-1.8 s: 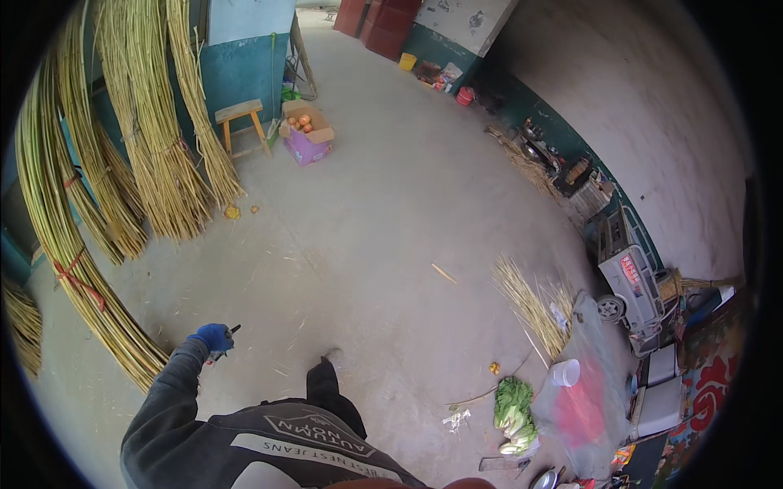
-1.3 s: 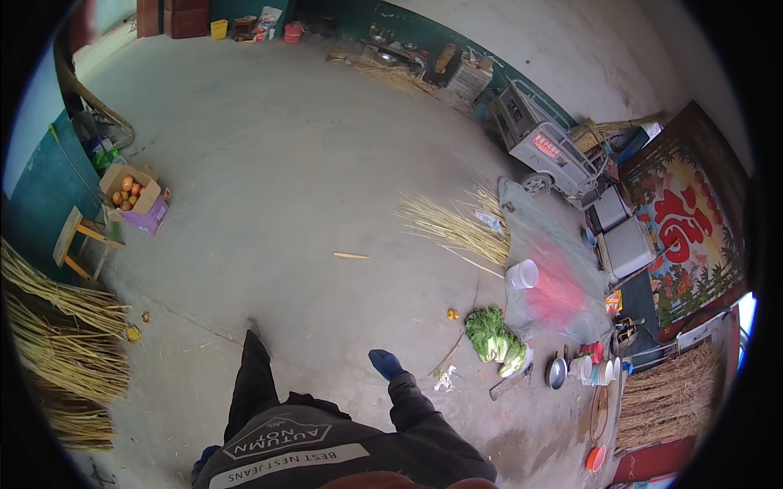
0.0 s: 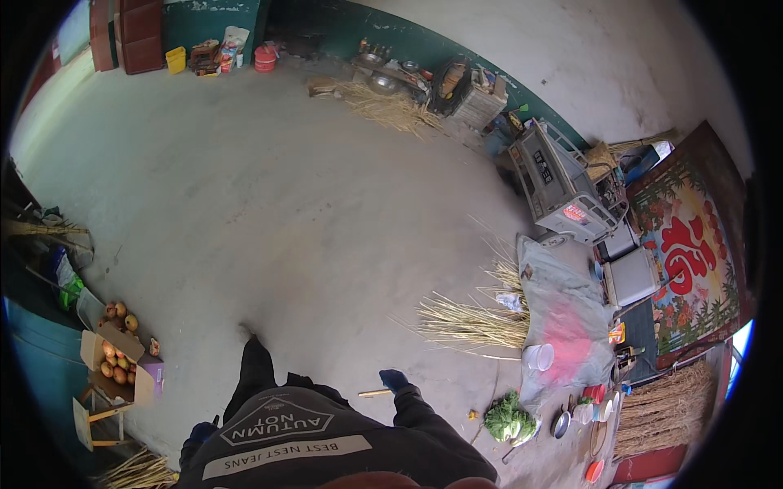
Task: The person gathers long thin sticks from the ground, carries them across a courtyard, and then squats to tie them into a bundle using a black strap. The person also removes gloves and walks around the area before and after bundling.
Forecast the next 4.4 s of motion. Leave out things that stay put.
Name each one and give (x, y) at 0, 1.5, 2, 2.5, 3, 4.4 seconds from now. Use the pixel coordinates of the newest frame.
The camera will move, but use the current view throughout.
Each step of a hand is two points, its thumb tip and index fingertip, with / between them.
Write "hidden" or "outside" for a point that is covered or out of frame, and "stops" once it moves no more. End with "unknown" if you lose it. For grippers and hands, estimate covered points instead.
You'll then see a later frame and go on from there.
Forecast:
knife with cloth-wrapped handle: (214, 423) (173, 92) (171, 64) (170, 55) (167, 40) (165, 28)
left hand: (219, 439)/(214, 439) (172, 73)/(176, 70) (171, 44)/(174, 45) (174, 37)/(171, 42) (167, 24)/(168, 26) (168, 19)/(167, 20)
right hand: (377, 376)/(382, 379) (191, 58)/(183, 66) (177, 53)/(174, 56) (175, 45)/(173, 47) (168, 21)/(167, 25) (179, 9)/(174, 14)

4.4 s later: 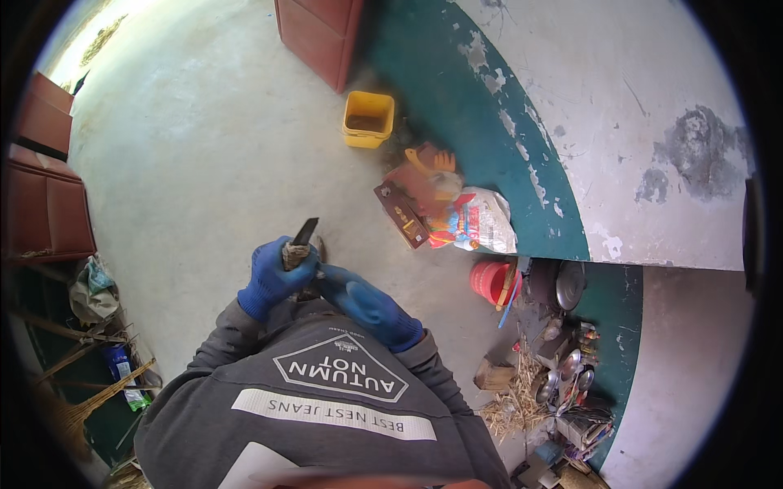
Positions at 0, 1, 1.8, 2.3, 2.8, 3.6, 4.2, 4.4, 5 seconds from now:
knife with cloth-wrapped handle: (296, 249) (333, 139) (380, 199) (410, 202) (436, 196) stops
blue work glove: (371, 308) (396, 208) (426, 192) stops
blue work glove: hidden hidden hidden hidden hidden (381, 208) (361, 188) (389, 185) (415, 221)
left hand: (306, 261)/(303, 256) (342, 143)/(340, 140) (384, 207)/(381, 212) (413, 204)/(406, 209) (362, 229)/(357, 228) (401, 180)/(409, 189) (382, 150)/(397, 159) (361, 165)/(368, 174) (251, 266)/(246, 273)
right hand: (356, 299)/(334, 272) (410, 203)/(408, 205) (437, 190)/(444, 180) (422, 192)/(416, 195) (447, 195)/(446, 196) (407, 180)/(403, 192) (383, 154)/(381, 163) (419, 160)/(417, 172) (433, 213)/(436, 220)

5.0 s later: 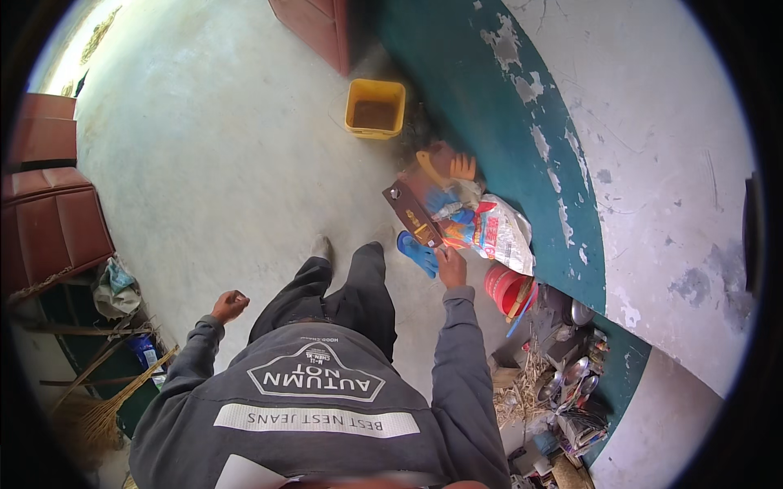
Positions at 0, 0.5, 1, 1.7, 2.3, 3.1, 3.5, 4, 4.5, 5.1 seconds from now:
blue work glove: (417, 253) (448, 214) (455, 194) hidden hidden hidden hidden hidden hidden hidden
left hand: (247, 300)/(243, 304) (281, 290)/(280, 294) (270, 285)/(271, 289) (178, 248)/(183, 253) (144, 202)/(150, 206) (80, 152)/(82, 153) (89, 135)/(90, 140) (59, 117)/(60, 119) (68, 88)/(70, 91) (57, 93)/(58, 95)
right hand: (436, 250)/(440, 256) (467, 213)/(473, 214) (444, 248)/(451, 246) (317, 181)/(331, 185) (214, 55)/(222, 56) (149, 57)/(157, 57) (121, 29)/(126, 30) (104, 52)/(107, 52) (110, 17)/(114, 17) (85, 40)/(89, 39)

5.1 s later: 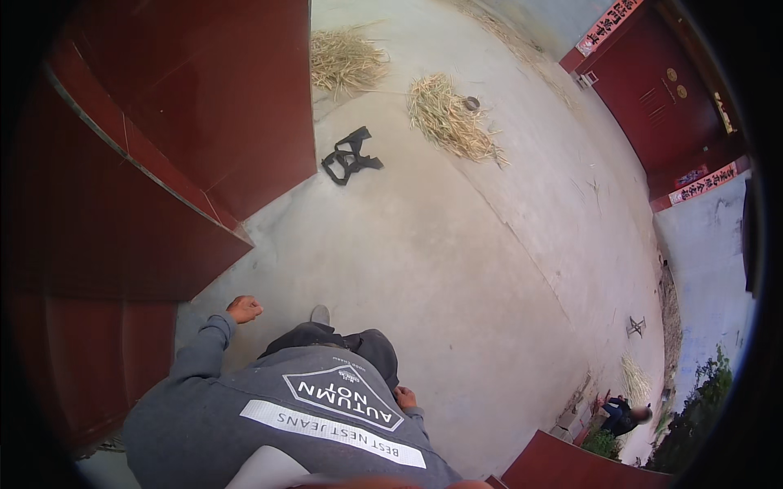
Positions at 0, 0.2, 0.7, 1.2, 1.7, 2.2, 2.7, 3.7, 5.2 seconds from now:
black knotted cloth strap: (349, 147) (349, 147) (349, 147) (349, 147) (349, 147) (349, 147) (347, 155) (410, 85) (559, 148)
black knotted cloth strap: (351, 164) (351, 164) (351, 164) (351, 164) (351, 164) (351, 164) (354, 177) (424, 95) (566, 157)
left hand: (260, 309)/(257, 310) (262, 260)/(260, 262) (307, 250)/(305, 257) (298, 181)/(298, 187) (309, 195)/(309, 199) (304, 225)/(307, 232) (317, 241)/(316, 252) (422, 84)/(414, 93) (568, 143)/(564, 153)
right hand: (392, 387)/(392, 388) (406, 356)/(405, 360) (457, 234)/(450, 245) (414, 208)/(412, 213) (413, 193)/(415, 197) (365, 157)/(365, 151) (343, 174)/(347, 174) (433, 93)/(430, 86) (570, 160)/(574, 157)

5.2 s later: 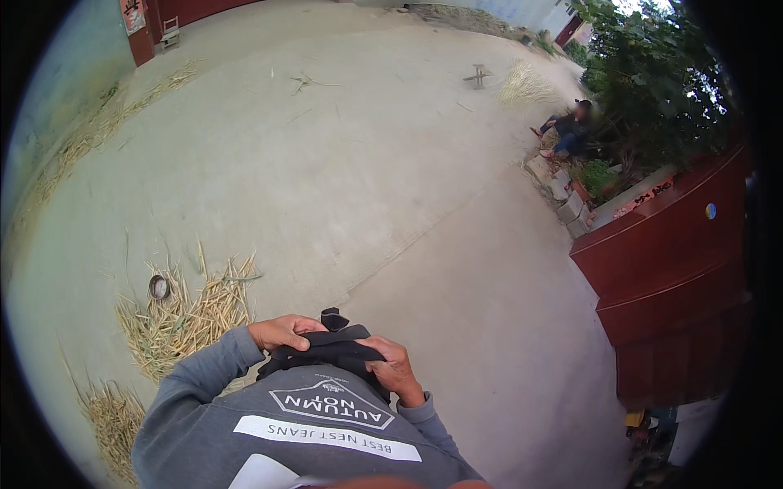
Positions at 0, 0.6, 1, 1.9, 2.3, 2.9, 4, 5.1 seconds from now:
black knotted cloth strap: (312, 348) (288, 135) (274, 97) (350, 76) (389, 45) (435, 24) (447, 15) (470, 15)
black knotted cloth strap: (346, 351) (382, 171) (408, 123) (436, 75) (438, 51) (441, 27) (461, 23) (478, 22)
left hand: (311, 345)/(328, 339) (271, 114)/(275, 116) (281, 82)/(281, 84) (355, 64)/(356, 67) (397, 37)/(397, 40) (439, 20)/(441, 26) (457, 15)/(458, 16) (472, 10)/(473, 12)
right hand: (366, 360)/(355, 341) (416, 153)/(412, 157) (431, 109)/(427, 112) (447, 63)/(448, 65) (442, 43)/(443, 45) (442, 22)/(443, 18) (462, 20)/(461, 20) (479, 19)/(478, 18)

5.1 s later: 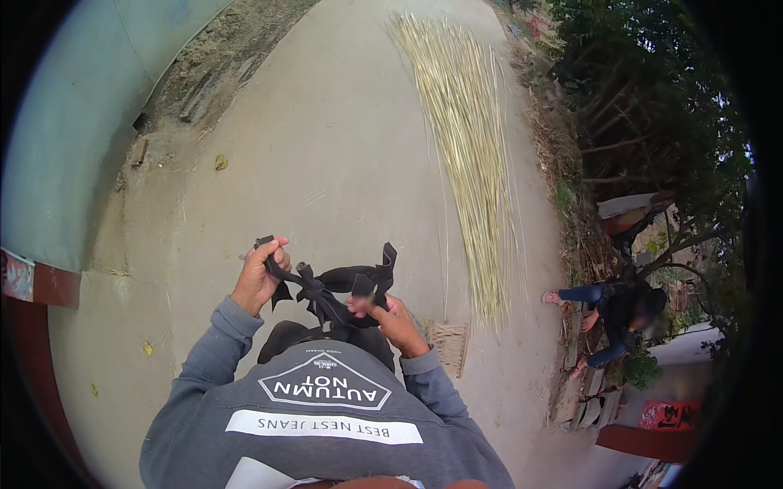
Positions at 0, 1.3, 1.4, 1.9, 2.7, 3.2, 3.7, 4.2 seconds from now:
black knotted cloth strap: (291, 279) (315, 71) (320, 63) (344, 29) (377, 7) outside outside (410, 0)
black knotted cloth strap: (358, 284) (430, 154) (433, 140) (436, 89) (423, 74) (416, 56) (416, 56) hidden
left hand: (273, 240)/(286, 242) (322, 73)/(320, 78) (324, 63)/(323, 67) (340, 26)/(339, 28) (371, 3)/(370, 5) outside outside (412, 1)/(411, 2)
right hand: (367, 308)/(357, 305) (440, 142)/(439, 148) (445, 127)/(444, 132) (445, 84)/(446, 87) (429, 73)/(431, 78) (414, 53)/(413, 56) (420, 39)/(419, 43) (456, 42)/(455, 45)

